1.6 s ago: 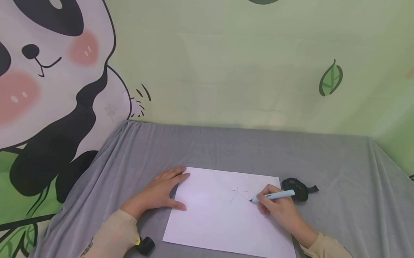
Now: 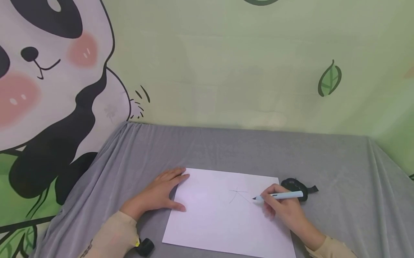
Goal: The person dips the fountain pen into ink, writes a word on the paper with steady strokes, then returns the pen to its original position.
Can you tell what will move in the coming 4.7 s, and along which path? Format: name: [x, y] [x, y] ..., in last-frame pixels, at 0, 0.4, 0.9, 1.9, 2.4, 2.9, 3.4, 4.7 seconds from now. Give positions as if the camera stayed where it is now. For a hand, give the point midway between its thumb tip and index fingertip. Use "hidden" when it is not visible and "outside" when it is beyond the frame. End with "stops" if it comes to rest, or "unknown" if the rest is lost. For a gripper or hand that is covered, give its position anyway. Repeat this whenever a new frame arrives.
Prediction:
light blue fountain pen: [279, 196] [283, 192] [293, 186] [314, 183] [319, 184] [320, 186] [323, 195] hidden
right hand: [255, 190] [258, 186] [267, 180] [298, 172] [303, 174] [311, 178] [313, 186] unknown

